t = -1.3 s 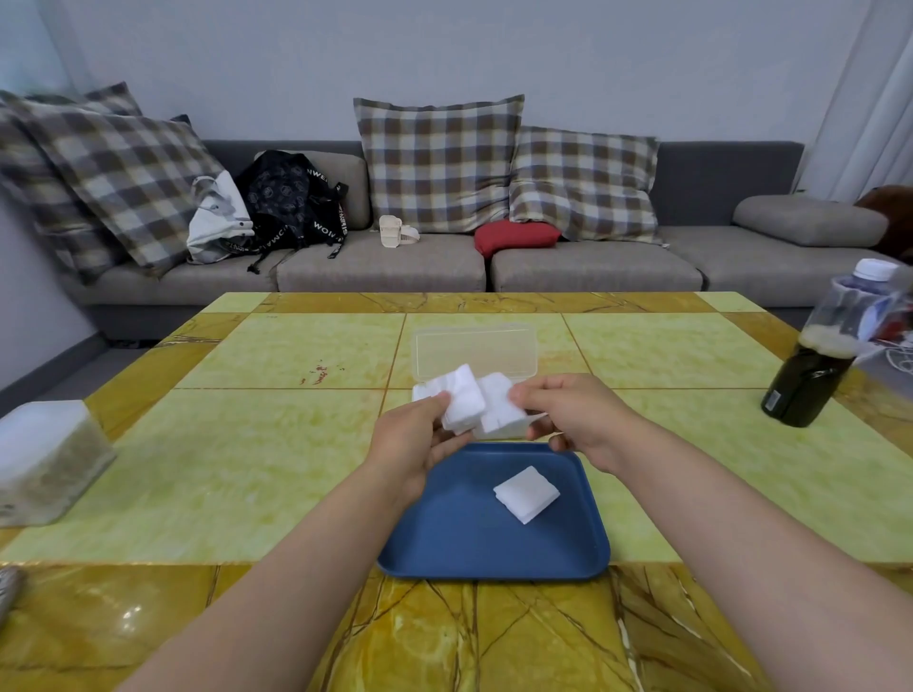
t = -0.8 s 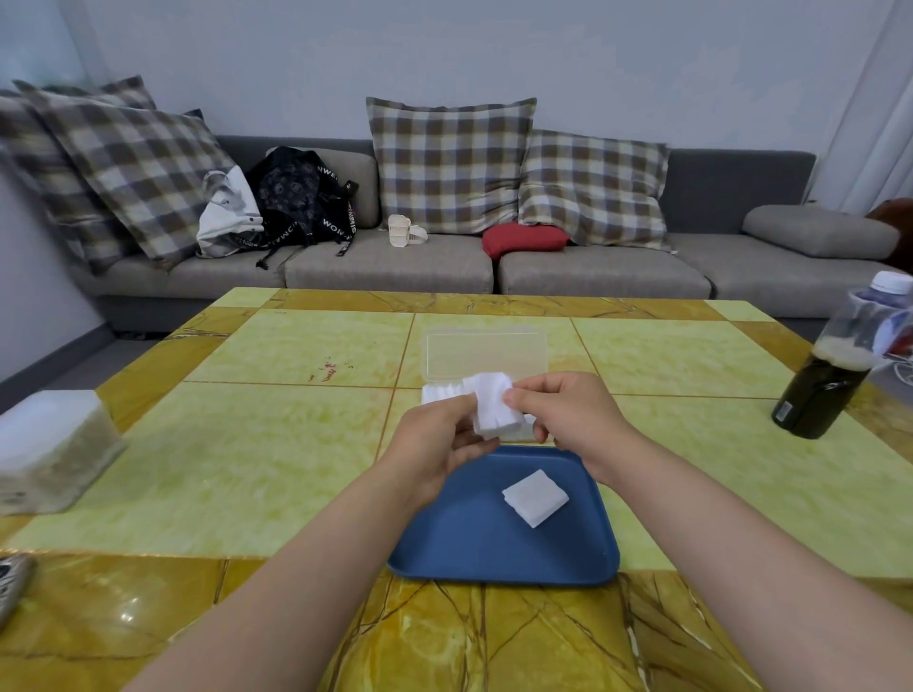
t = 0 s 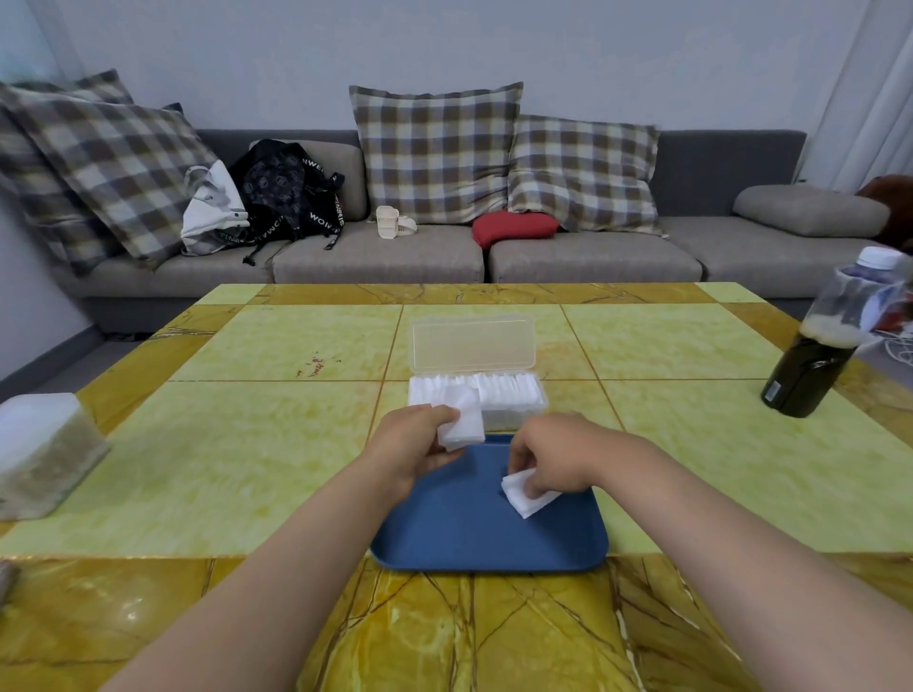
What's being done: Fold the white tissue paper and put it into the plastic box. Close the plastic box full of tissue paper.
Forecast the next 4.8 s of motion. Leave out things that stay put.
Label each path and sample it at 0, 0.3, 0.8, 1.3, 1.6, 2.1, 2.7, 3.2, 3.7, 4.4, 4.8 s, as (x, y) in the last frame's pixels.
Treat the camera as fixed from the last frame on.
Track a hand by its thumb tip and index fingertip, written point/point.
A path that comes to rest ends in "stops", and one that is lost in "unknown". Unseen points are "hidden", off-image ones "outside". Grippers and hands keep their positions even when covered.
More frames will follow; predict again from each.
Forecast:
stack of folded white tissues: (459, 418) (455, 418) (490, 409) (497, 387) (563, 328) (543, 349) (531, 359) (505, 369) (502, 388) hidden hidden
folded white tissue: (528, 492) (497, 412) (497, 403) (496, 380) (565, 324) (546, 346) (534, 354) (505, 364) hidden hidden hidden
left hand: (456, 416)/(456, 417) (450, 409)/(454, 412) (490, 398)/(495, 404) (492, 390)/(499, 381) (505, 352)/(512, 347) (522, 375)/(523, 387) (507, 393)/(500, 390) (493, 393)/(487, 387) (493, 388)/(492, 371) (488, 422)/(471, 365) (484, 417)/(462, 360)
right hand: (528, 486)/(508, 472) (496, 412)/(500, 413) (488, 397)/(518, 402) (494, 387)/(492, 386) (566, 328)/(559, 326) (551, 348)/(543, 352) (539, 348)/(542, 358) (517, 361)/(530, 363) (522, 374)/(522, 377) (480, 414)/(483, 367) (485, 422)/(480, 368)

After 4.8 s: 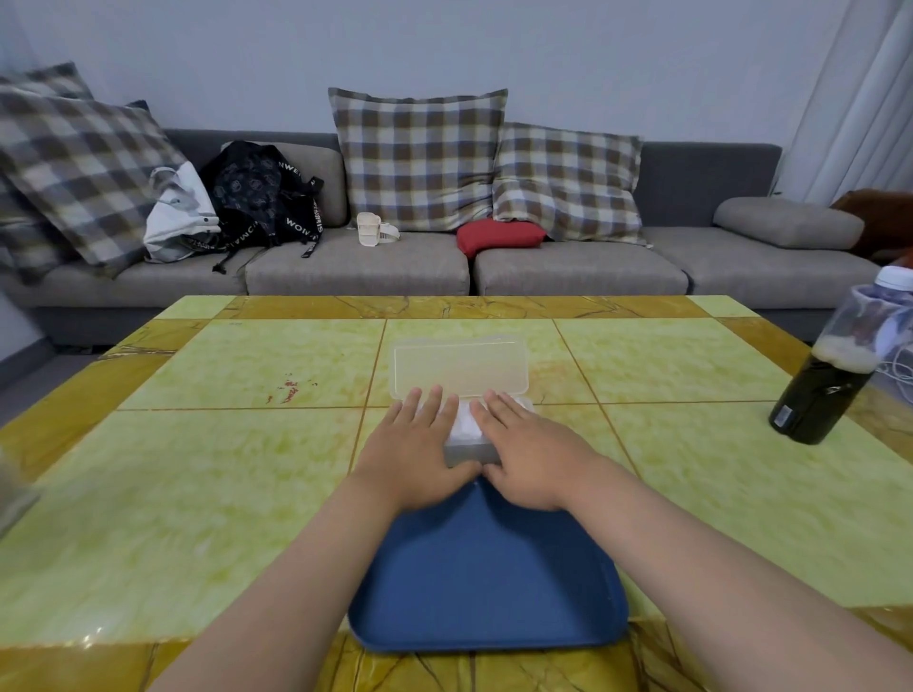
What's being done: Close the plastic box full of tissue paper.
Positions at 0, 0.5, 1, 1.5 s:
clear plastic box with hinged lid: (461, 398) (462, 404) (477, 436) (472, 436)
left hand: (479, 453)/(454, 387) (389, 358)/(372, 341) (425, 417)/(431, 399) (427, 444)/(429, 419)
right hand: (481, 458)/(474, 396) (527, 374)/(547, 315) (540, 428)/(511, 408) (508, 451)/(503, 417)

